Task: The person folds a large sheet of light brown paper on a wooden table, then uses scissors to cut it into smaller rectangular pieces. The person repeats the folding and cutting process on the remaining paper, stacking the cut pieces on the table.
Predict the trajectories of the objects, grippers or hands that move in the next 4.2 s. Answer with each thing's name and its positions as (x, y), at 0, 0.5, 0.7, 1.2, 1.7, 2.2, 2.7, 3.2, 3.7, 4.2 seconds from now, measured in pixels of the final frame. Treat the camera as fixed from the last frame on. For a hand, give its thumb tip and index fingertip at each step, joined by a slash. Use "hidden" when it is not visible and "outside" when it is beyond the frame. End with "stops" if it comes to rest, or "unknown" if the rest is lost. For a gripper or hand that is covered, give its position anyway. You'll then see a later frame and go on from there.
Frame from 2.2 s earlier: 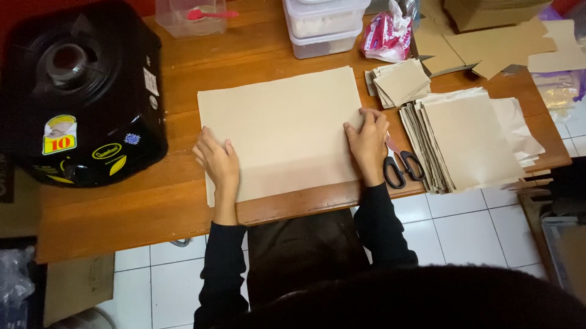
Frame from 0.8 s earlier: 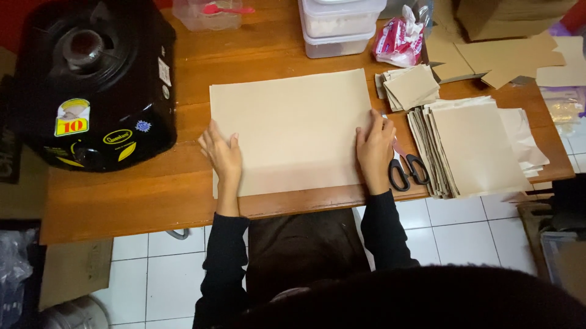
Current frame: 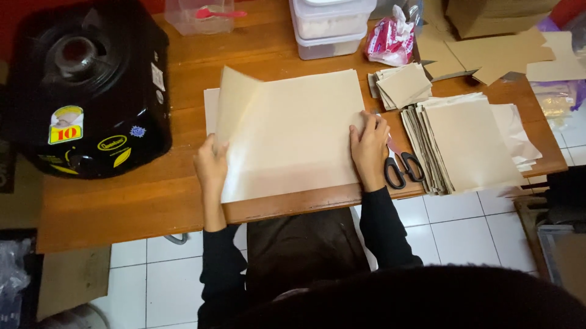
large light brown paper sheet: (287, 135) (305, 143) (289, 143) (280, 89) (291, 136) (282, 94) (297, 167) (297, 169) (292, 144) (293, 141)
left hand: (228, 143)/(218, 135) (238, 168)/(251, 161) (214, 158)/(107, 161) (231, 132)/(214, 137) (228, 140)/(221, 138) (199, 73)/(195, 62) (255, 210)/(259, 199) (248, 185)/(249, 181) (245, 161)/(237, 164) (241, 166)/(234, 169)
right hand: (352, 129)/(363, 115) (322, 106)/(326, 96) (358, 86)/(355, 79) (363, 81)/(391, 57) (360, 104)/(388, 74) (361, 37)/(383, 20) (367, 188)/(356, 181) (351, 171)/(366, 174) (341, 141)/(355, 146) (348, 145)/(352, 145)

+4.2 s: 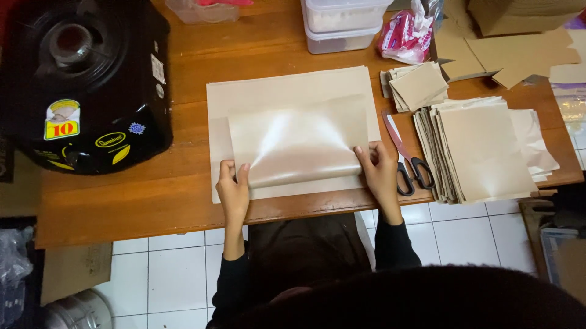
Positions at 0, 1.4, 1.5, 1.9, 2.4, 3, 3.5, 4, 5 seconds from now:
large light brown paper sheet: (299, 142) (271, 168) (262, 162) (292, 137) (296, 127) (284, 108) (295, 183) (290, 196) (295, 167)
left hand: (244, 166)/(237, 170) (166, 186)/(179, 173) (131, 178)/(154, 170) (174, 134)/(156, 129) (213, 133)/(201, 125) (182, 130)/(176, 128) (253, 217)/(266, 208) (200, 200)/(139, 208) (248, 202)/(251, 195)
right hand: (356, 149)/(360, 149) (329, 155)/(354, 111) (326, 160)/(341, 139) (381, 142)/(400, 129) (386, 139)/(405, 119) (381, 107)/(391, 101) (355, 177)/(399, 153) (359, 166)/(358, 167) (354, 184)/(345, 180)

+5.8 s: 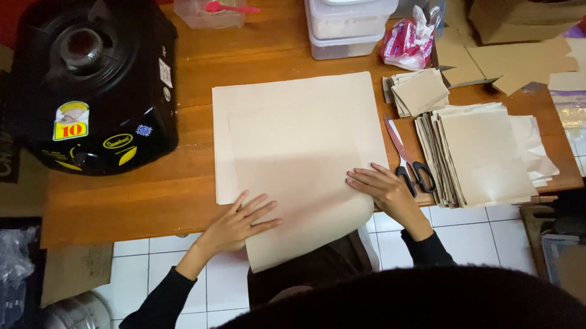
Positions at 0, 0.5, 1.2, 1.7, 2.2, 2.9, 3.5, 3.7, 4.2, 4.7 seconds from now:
large light brown paper sheet: (299, 178) (301, 177) (294, 147) (296, 142) stops
left hand: (253, 222)/(282, 220) (250, 200)/(247, 202) (246, 159)/(237, 162) (248, 153)/(233, 142) (274, 144)/(264, 124) (273, 141)/(261, 121) (273, 141)/(261, 123) (274, 142)/(262, 125) (299, 134)/(300, 110) (296, 131)/(299, 109)
right hand: (362, 186)/(348, 186) (355, 202)/(347, 194) (346, 144)/(358, 150) (345, 138)/(358, 146) (344, 137)/(357, 146) (346, 136)/(357, 146) (350, 137)/(356, 147) (349, 136)/(354, 147) (343, 136)/(356, 117) (343, 131)/(340, 114)

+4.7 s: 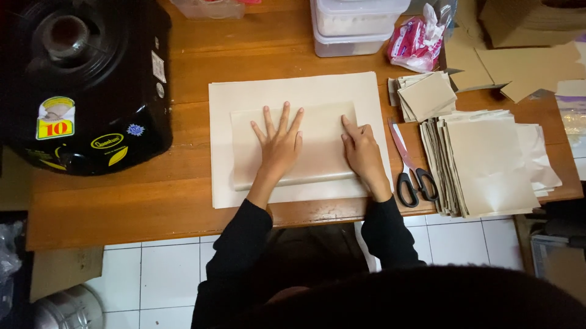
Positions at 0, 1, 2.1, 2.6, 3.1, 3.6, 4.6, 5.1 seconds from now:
large light brown paper sheet: (294, 144) (294, 144) (297, 147) (299, 146) (298, 146) (297, 149) (296, 152) (309, 159)
left hand: (298, 135)/(301, 111) (298, 133)/(302, 110) (299, 132)/(303, 109) (294, 133)/(297, 110) (325, 148)/(325, 127) (268, 162)/(260, 137) (248, 183)/(230, 177) (281, 217)/(239, 216)
right hand: (347, 136)/(343, 119) (347, 134)/(345, 115) (339, 135)/(343, 125) (293, 203)/(310, 167) (324, 194)/(345, 161) (323, 196)/(344, 162) (350, 186)/(379, 169) (315, 182)/(318, 169)

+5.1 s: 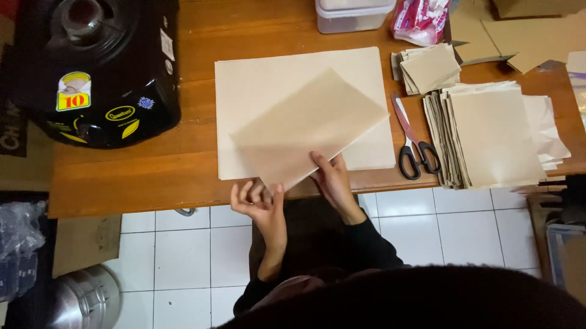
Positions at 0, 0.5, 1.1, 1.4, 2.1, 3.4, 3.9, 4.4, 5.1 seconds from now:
large light brown paper sheet: (308, 130) (303, 136) (299, 125) (297, 125) (285, 113) (271, 110) (271, 111) (267, 106) (268, 103)
black-handled scissors: (410, 141) (410, 141) (405, 147) (398, 152) (403, 169) (327, 209) (329, 206) (330, 186) (330, 182)
left hand: (279, 183)/(239, 183) (299, 174)/(301, 161) (293, 160)/(295, 153) (295, 159)/(300, 152) (306, 141)/(302, 123) (302, 143)/(298, 124) (303, 147)/(296, 128) (308, 150)/(298, 134) (305, 149)/(299, 132)
right hand: (314, 154)/(318, 143) (334, 145)/(337, 143) (410, 162)/(426, 154) (400, 162)/(419, 158) (386, 192)/(400, 187) (335, 239)/(324, 240) (333, 232)/(321, 233) (339, 202)/(321, 217) (344, 201)/(322, 215)

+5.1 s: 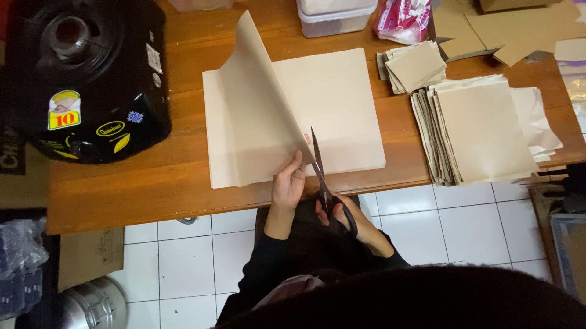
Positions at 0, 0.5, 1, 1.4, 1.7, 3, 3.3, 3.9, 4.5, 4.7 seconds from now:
black-handled scissors: (323, 183) (324, 187) (321, 182) (318, 179) (318, 177) (317, 175) (315, 175) (319, 172) stops
left hand: (298, 151)/(292, 135) (298, 159)/(293, 145) (302, 156)/(296, 140) (299, 159)/(294, 146) (301, 159)/(296, 144) (310, 164)/(308, 149) (310, 165)/(309, 150) (313, 169)/(312, 155) stops
right hand: (337, 201)/(317, 216) (328, 206)/(326, 219) (328, 198)/(317, 214) (323, 196)/(322, 213) (319, 194)/(321, 213) (315, 189)/(317, 210) (314, 189)/(319, 210) (314, 187)/(321, 206) stops

